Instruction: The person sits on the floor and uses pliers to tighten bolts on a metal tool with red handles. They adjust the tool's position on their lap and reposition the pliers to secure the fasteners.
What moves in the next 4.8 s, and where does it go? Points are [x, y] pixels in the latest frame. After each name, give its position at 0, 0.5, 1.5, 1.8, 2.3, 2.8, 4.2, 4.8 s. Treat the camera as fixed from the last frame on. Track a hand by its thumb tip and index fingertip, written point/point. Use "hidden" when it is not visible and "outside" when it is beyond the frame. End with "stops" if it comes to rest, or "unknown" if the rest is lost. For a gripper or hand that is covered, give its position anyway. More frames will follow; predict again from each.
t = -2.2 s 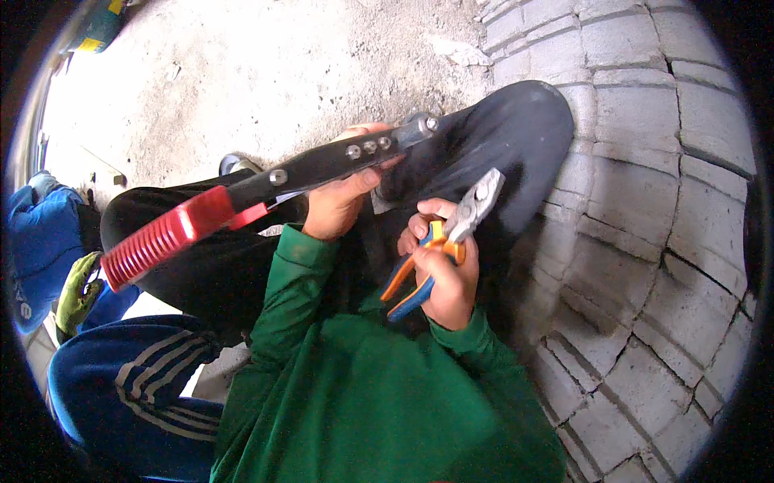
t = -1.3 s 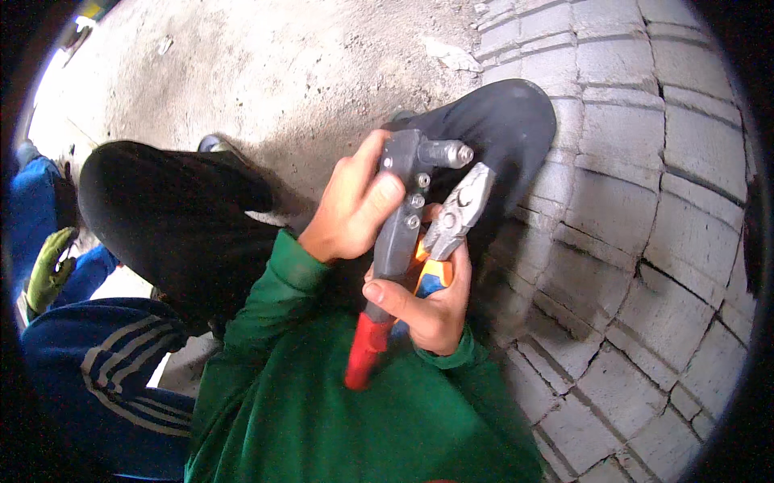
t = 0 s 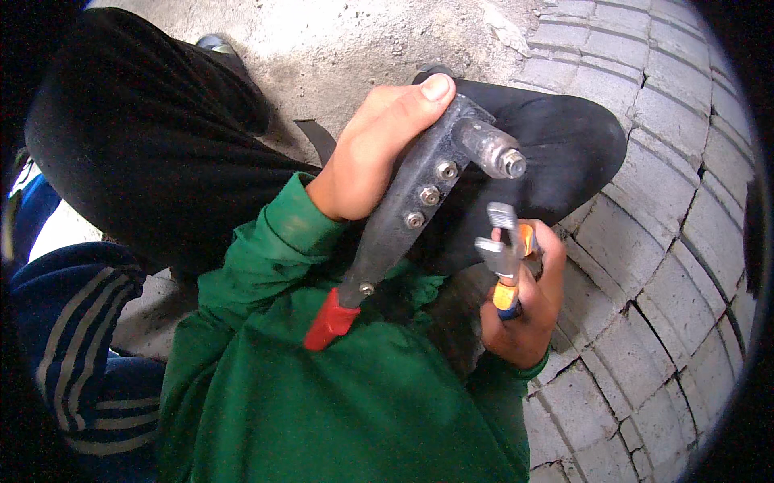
black hand riveter with red handles: [400, 223] [400, 221] [405, 218] [408, 217] [408, 219] [411, 218] [405, 213] [395, 208]
pliers with orange and blue handles: [510, 263] [503, 242] [490, 238] [494, 236] [495, 236] [492, 234] [474, 222] [492, 269]
left hand: [437, 72]/[463, 138] [450, 77]/[467, 142] [449, 85]/[459, 144] [452, 88]/[448, 140] [449, 104]/[442, 140] [448, 106]/[432, 131] [449, 89]/[443, 141] [443, 79]/[452, 141]
right hand: [503, 291]/[506, 246] [506, 266]/[512, 237] [480, 262]/[485, 220] [488, 260]/[496, 219] [487, 265]/[493, 221] [484, 267]/[492, 218] [460, 287]/[449, 269] [472, 314]/[455, 261]

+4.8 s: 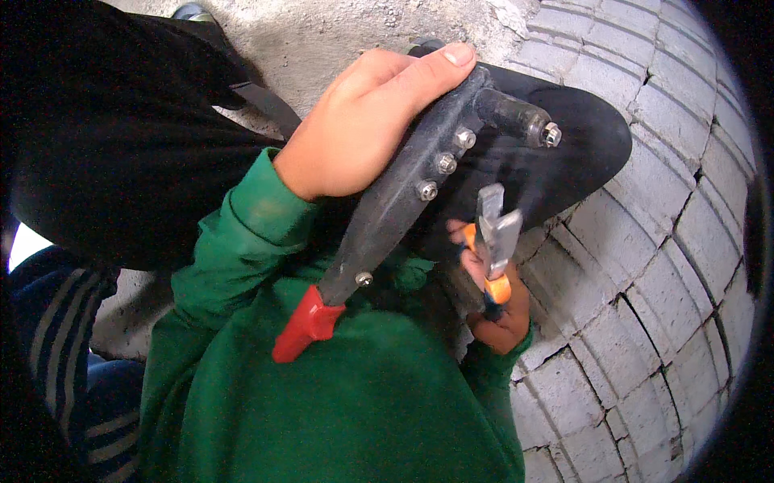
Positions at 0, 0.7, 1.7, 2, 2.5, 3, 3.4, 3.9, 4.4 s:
pliers with orange and blue handles: [493, 260] [518, 215] [511, 208] [509, 208] [505, 208] [497, 212] stops
left hand: [470, 48]/[467, 120] [458, 62]/[457, 116] [442, 74]/[441, 92] [446, 80]/[441, 94] [451, 77]/[432, 100] [458, 95]/[445, 92] [425, 119]/[455, 81] [431, 119]/[451, 81] [469, 89]/[463, 103]
right hand: [471, 307]/[455, 250] [517, 249]/[520, 203] [505, 233]/[515, 203] [502, 230]/[518, 201] [500, 229]/[507, 196] [476, 230]/[505, 214] [477, 217]/[500, 216] [495, 224]/[498, 205] [472, 235]/[489, 202]

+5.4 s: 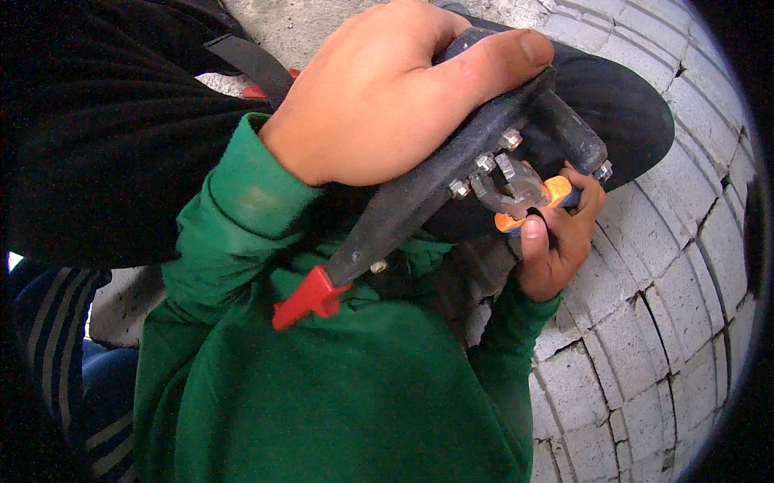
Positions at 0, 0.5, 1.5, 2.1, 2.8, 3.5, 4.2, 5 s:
black hand riveter with red handles: [422, 188] [420, 203] [418, 221] [402, 239] [409, 207] [411, 196] [421, 186] [411, 187]
pliers with orange and blue handles: [528, 198] [529, 204] [531, 209] [553, 200] [523, 199] [519, 197] stops
left hand: [580, 43]/[514, 93] [522, 66]/[502, 82] [581, 98]/[517, 124] [559, 116]/[509, 103] [537, 105]/[504, 87] [596, 0]/[493, 93] [556, 6]/[494, 85] [560, 44]/[477, 92]
right hand: [521, 222]/[533, 211] [523, 213]/[528, 200] [521, 213]/[533, 210] [524, 208]/[541, 221] [506, 188]/[569, 162] [501, 197]/[544, 155] [503, 196]/[549, 147] [503, 203]/[544, 144]

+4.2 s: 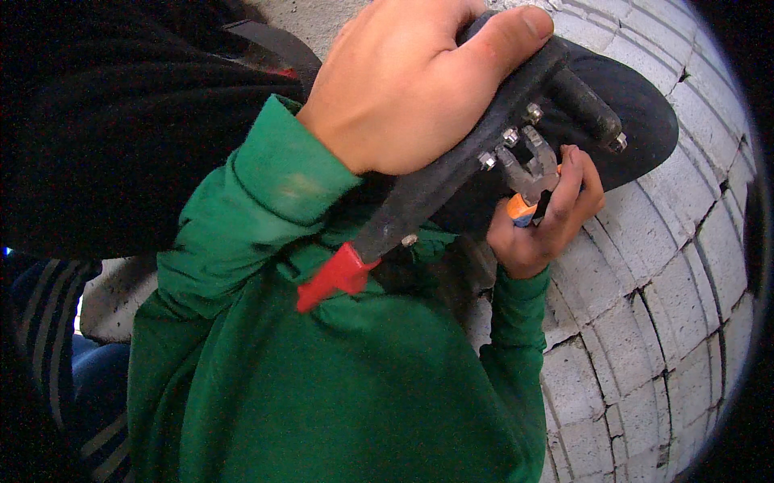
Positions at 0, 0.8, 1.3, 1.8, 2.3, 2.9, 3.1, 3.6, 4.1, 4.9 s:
black hand riveter with red handles: [447, 171] [434, 172] [434, 169] [436, 170] [435, 165] [433, 165] [434, 159] [432, 162] [429, 174] [426, 157]
pliers with orange and blue handles: [535, 186] [530, 186] [530, 184] [529, 184] [528, 185] [527, 184] [525, 182] [522, 183] [522, 184] [518, 178]
left hand: [596, 7]/[522, 75] [593, 43]/[503, 81] [596, 22]/[503, 78] [573, 25]/[494, 81] [547, 26]/[480, 77] [554, 20]/[491, 77] [563, 12]/[490, 75] [552, 28]/[468, 70] [558, 24]/[487, 91] [539, 22]/[462, 67]
right hand: [512, 188]/[563, 141] [512, 196]/[558, 137] [512, 195]/[546, 134] [511, 195]/[535, 143] [528, 193]/[544, 133] [532, 196]/[545, 132] [526, 195]/[537, 134] [526, 197]/[535, 142] [507, 205]/[524, 146] [527, 203]/[529, 137]

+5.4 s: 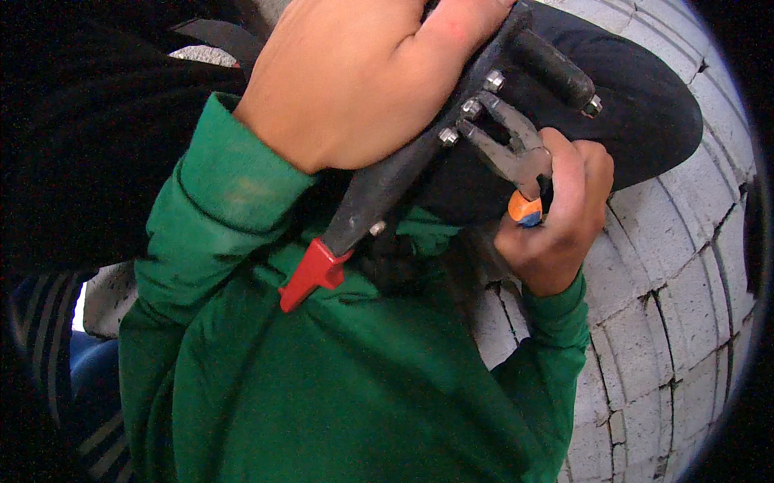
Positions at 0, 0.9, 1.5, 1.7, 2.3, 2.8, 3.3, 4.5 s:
black hand riveter with red handles: [411, 155] [412, 148] [414, 161] [408, 108] [399, 89] [388, 121] [387, 129] [400, 133]
pliers with orange and blue handles: [530, 173] [529, 172] [527, 164] [519, 160] [511, 136] [518, 155] [512, 169] [499, 189]
left hand: outside/[470, 43] outside/[454, 38] [499, 29]/[479, 25] outside/[449, 15] outside/[452, 2] outside/[449, 15] outside/[432, 22] outside/[409, 5]
right hand: [515, 203]/[531, 132] [522, 200]/[531, 126] [516, 194]/[551, 126] [510, 168]/[540, 110] [499, 175]/[532, 104] [505, 176]/[530, 109] [503, 191]/[524, 102] [492, 232]/[515, 123]

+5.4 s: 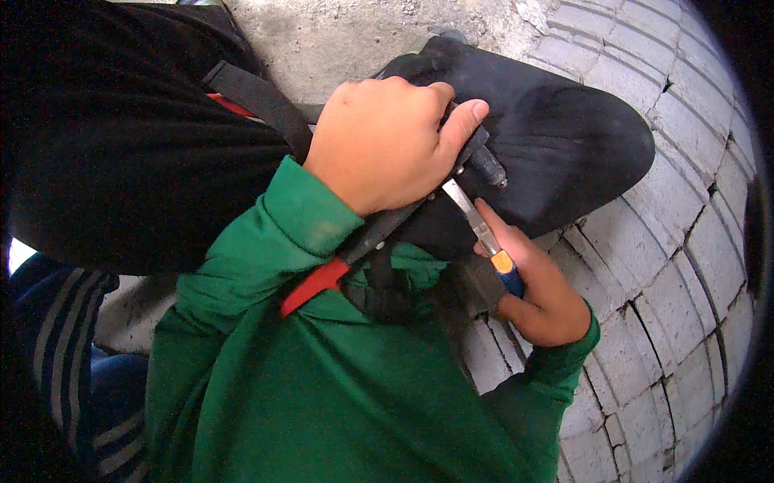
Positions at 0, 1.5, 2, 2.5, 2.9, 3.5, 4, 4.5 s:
black hand riveter with red handles: [399, 214] [405, 193] [384, 189] [376, 189] [390, 200] [392, 201] [391, 201] [387, 192]
pliers with orange and blue handles: [493, 248] [490, 229] [470, 205] [448, 193] [475, 261] [474, 284] [481, 263] [489, 247]
left hand: [482, 110]/[436, 112] [465, 53]/[442, 87] [382, 11]/[426, 42] outside/[429, 43] [426, 9]/[468, 80] [445, 14]/[489, 93] [447, 20]/[485, 92] [431, 12]/[480, 90]
right hand: [509, 300]/[490, 205] [479, 264]/[461, 207] [444, 225]/[457, 183] [413, 228]/[446, 191] [453, 309]/[440, 279] [524, 365]/[468, 344] [540, 320]/[491, 324] [553, 306]/[493, 304]

